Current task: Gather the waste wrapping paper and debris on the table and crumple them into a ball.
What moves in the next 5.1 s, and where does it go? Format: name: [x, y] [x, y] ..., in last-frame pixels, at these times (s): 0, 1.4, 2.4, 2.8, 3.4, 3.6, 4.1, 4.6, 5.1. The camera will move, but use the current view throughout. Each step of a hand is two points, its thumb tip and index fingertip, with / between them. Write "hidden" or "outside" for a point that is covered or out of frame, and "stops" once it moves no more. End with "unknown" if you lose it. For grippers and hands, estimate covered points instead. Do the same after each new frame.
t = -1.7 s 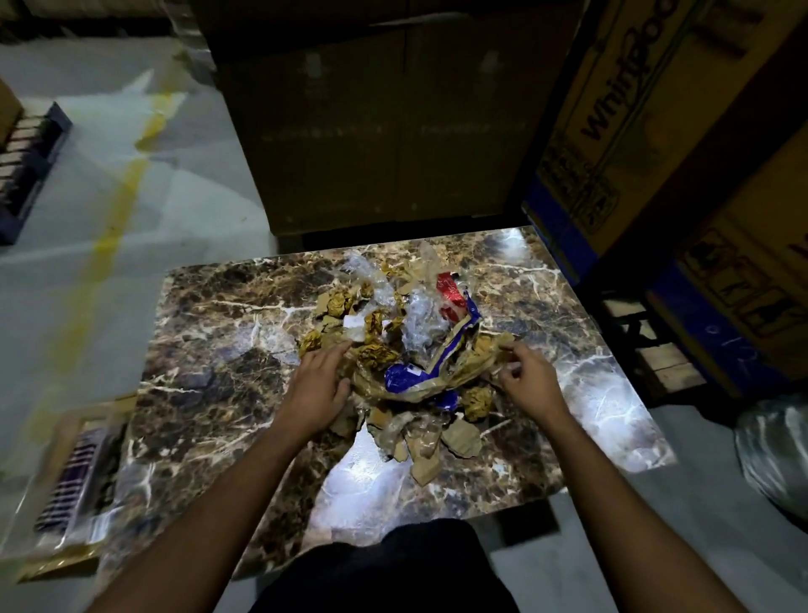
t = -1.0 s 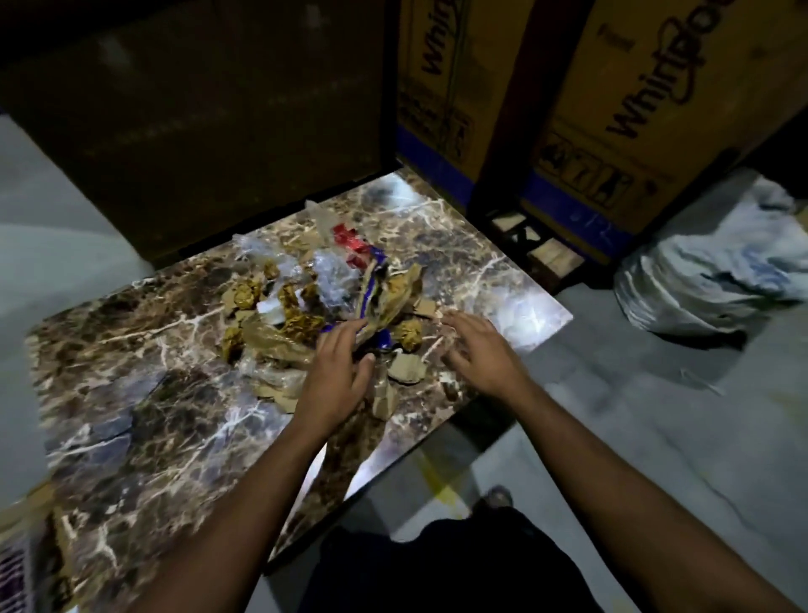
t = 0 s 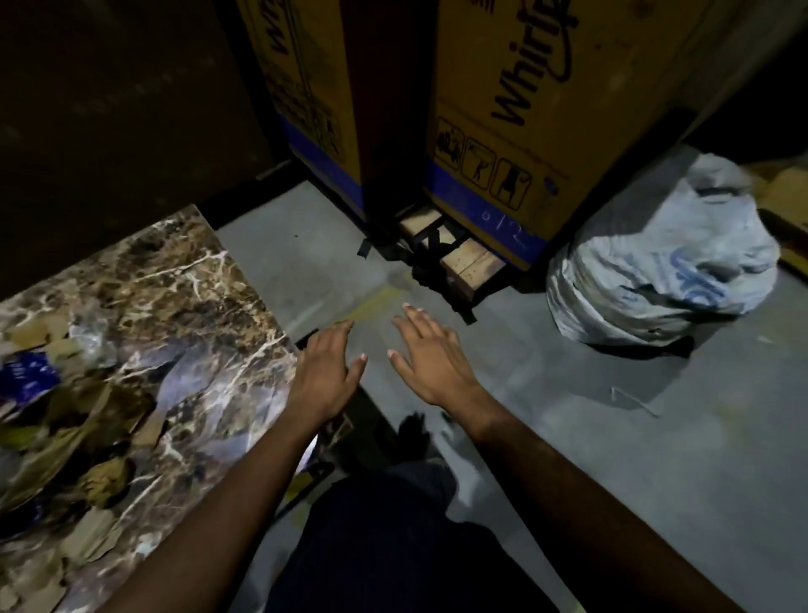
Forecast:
small clear plastic scrap: hidden [253, 325] [253, 325] [213, 267] [131, 169] [129, 186] [196, 275] [23, 349] outside
left hand: [364, 352]/[349, 325] [257, 220]/[232, 220] [267, 313]/[254, 323] [225, 257]/[216, 263] [129, 150]/[125, 151] [116, 161]/[101, 170] [196, 273]/[184, 264] [3, 352]/outside outside
right hand: [393, 348]/[400, 316] [250, 187]/[240, 191] [263, 284]/[260, 293] [224, 246]/[223, 254] [122, 153]/[113, 163] [128, 173]/[121, 168] [195, 259]/[185, 255] [17, 320]/[8, 319] outside

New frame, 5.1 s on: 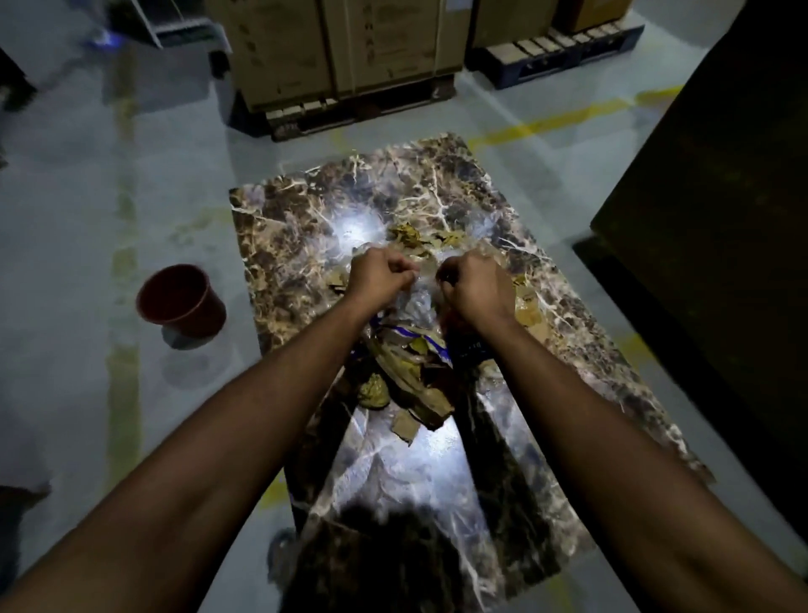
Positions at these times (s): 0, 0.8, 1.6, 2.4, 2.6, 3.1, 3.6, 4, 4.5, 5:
bundle of clear, blue and red plastic wrappers: [420, 307] [420, 307] [420, 307] [425, 281] [427, 277] [432, 267] [430, 257] [441, 275] [449, 267] [446, 225]
left hand: [413, 274]/[416, 268] [376, 274]/[395, 259] [404, 225]/[428, 222] [425, 273]/[445, 263] [426, 262]/[444, 272] [421, 207]/[459, 248] [381, 287]/[456, 217] [408, 284]/[432, 261] [418, 267]/[441, 243] [434, 220]/[443, 220]
right hand: [451, 280]/[438, 279] [379, 317]/[401, 301] [446, 282]/[483, 281] [427, 254]/[455, 261] [428, 249]/[448, 253] [428, 254]/[430, 250] [460, 251]/[454, 247] [459, 232]/[484, 263] [485, 245]/[485, 253] [448, 251]/[452, 229]

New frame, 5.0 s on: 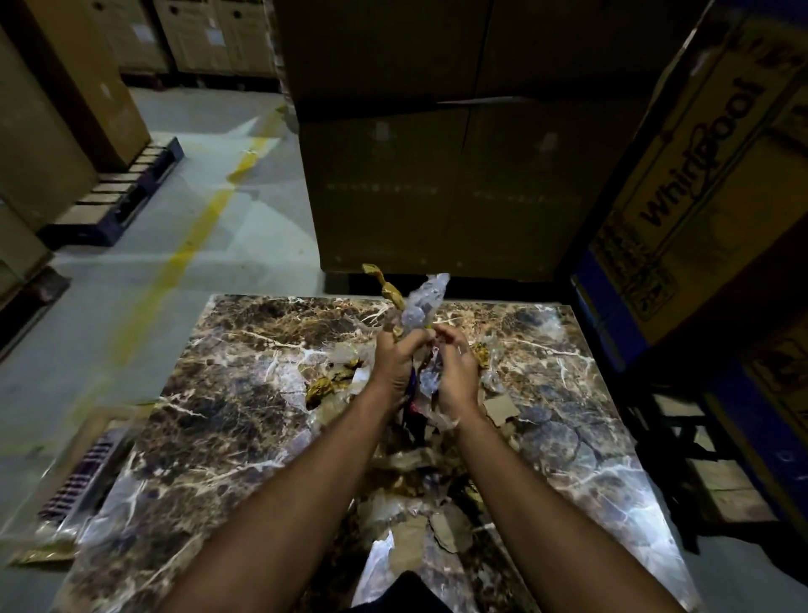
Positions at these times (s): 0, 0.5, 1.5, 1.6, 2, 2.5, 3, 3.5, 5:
bundle of clear, blue and red plastic wrappers: [422, 331] [426, 331] [430, 320] [424, 320] [410, 289] [392, 278] [398, 343] [409, 332] [292, 270]
left hand: [435, 332]/[432, 327] [391, 299]/[440, 310] [462, 315]/[445, 277] [462, 318]/[441, 280] [428, 282]/[415, 253] [401, 263]/[395, 247] [418, 332]/[412, 306] [429, 325]/[429, 311] [300, 241]/[296, 239]
right hand: [440, 343]/[429, 329] [405, 337]/[421, 311] [424, 310]/[417, 294] [443, 296]/[414, 289] [505, 274]/[486, 262] [450, 342]/[429, 349] [427, 350]/[440, 364] [446, 284]/[424, 284] [494, 369]/[502, 391]

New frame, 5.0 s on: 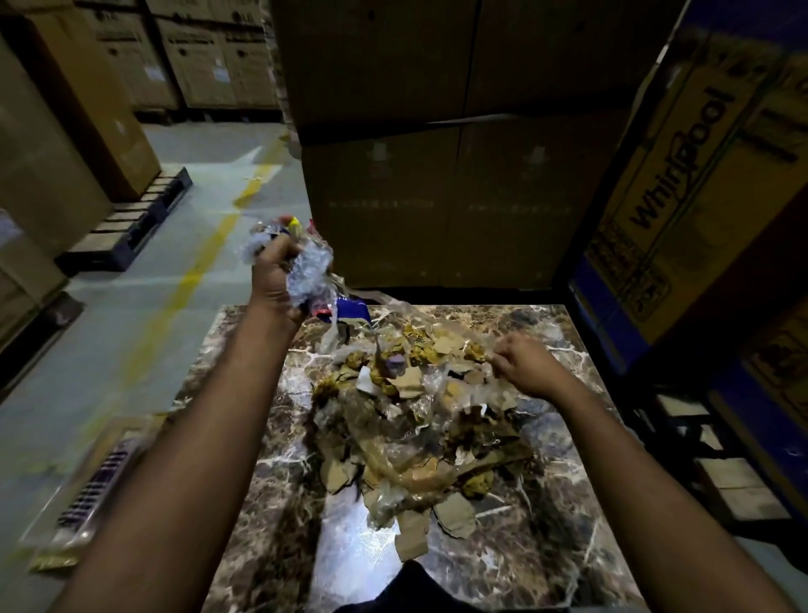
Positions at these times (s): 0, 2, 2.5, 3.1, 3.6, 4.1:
bundle of clear, blue and red plastic wrappers: [298, 263] [380, 313] [432, 309] [501, 305] [520, 320] [490, 313]
right hand: [487, 356]/[495, 376] [419, 301]/[424, 289] unknown

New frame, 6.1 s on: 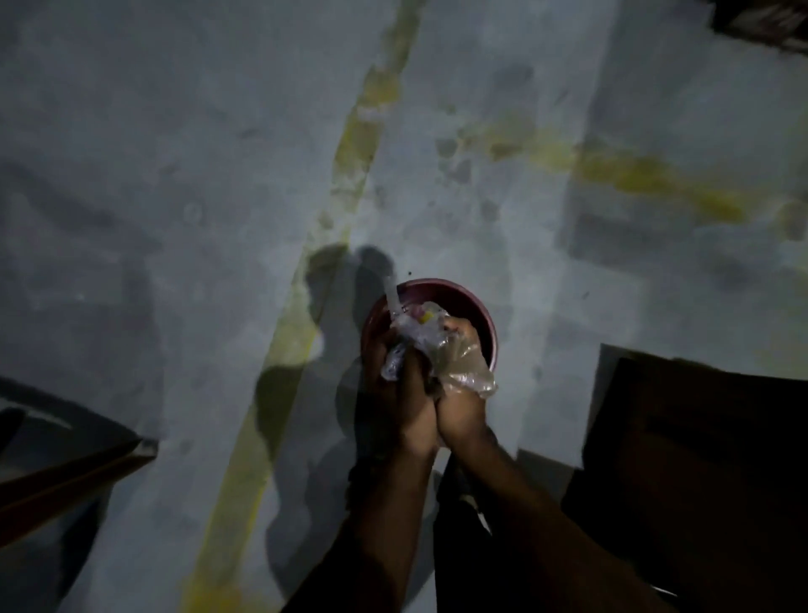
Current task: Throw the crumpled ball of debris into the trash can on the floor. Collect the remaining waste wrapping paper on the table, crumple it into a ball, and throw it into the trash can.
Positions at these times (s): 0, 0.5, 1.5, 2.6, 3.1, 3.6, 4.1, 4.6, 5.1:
left hand: [412, 341]/[406, 317] [424, 347]/[413, 313] outside unknown
right hand: [424, 352]/[420, 352] [432, 356]/[438, 323] outside unknown

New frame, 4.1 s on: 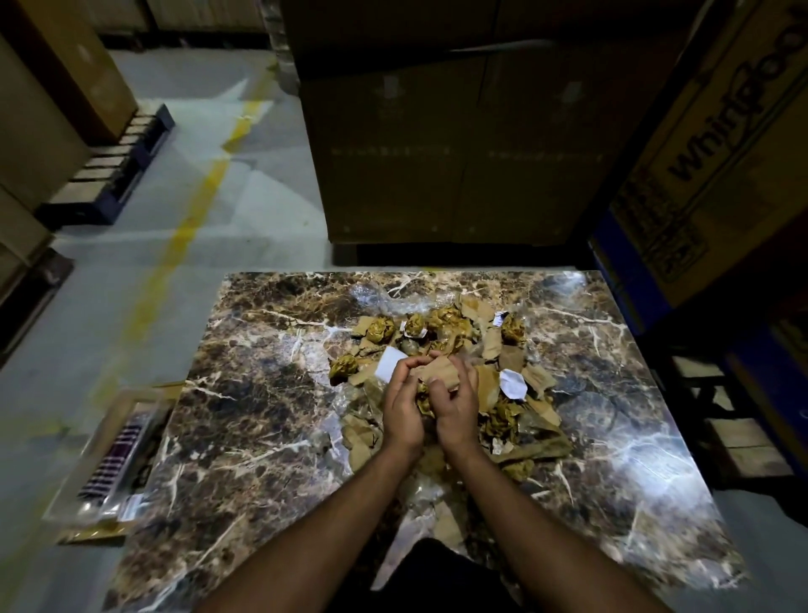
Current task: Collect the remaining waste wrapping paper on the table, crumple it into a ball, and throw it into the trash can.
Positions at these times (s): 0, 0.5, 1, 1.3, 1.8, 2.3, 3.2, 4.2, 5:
wad of brown paper and clear tape: [431, 383] [434, 379] [429, 383] [430, 386] [424, 375] [419, 366] [424, 345] [336, 414] outside
left hand: [418, 375]/[431, 366] [418, 375]/[419, 354] [413, 375]/[404, 341] [424, 361]/[423, 341] [411, 345]/[419, 348] [386, 330]/[429, 332] [403, 330]/[428, 332] [333, 404]/[303, 381] outside
right hand: [431, 376]/[435, 356] [454, 366]/[458, 362] [452, 362]/[469, 354] [431, 359]/[420, 361] [426, 341]/[424, 322] [409, 377]/[404, 356] [409, 339]/[426, 327] [345, 383]/[330, 376] outside

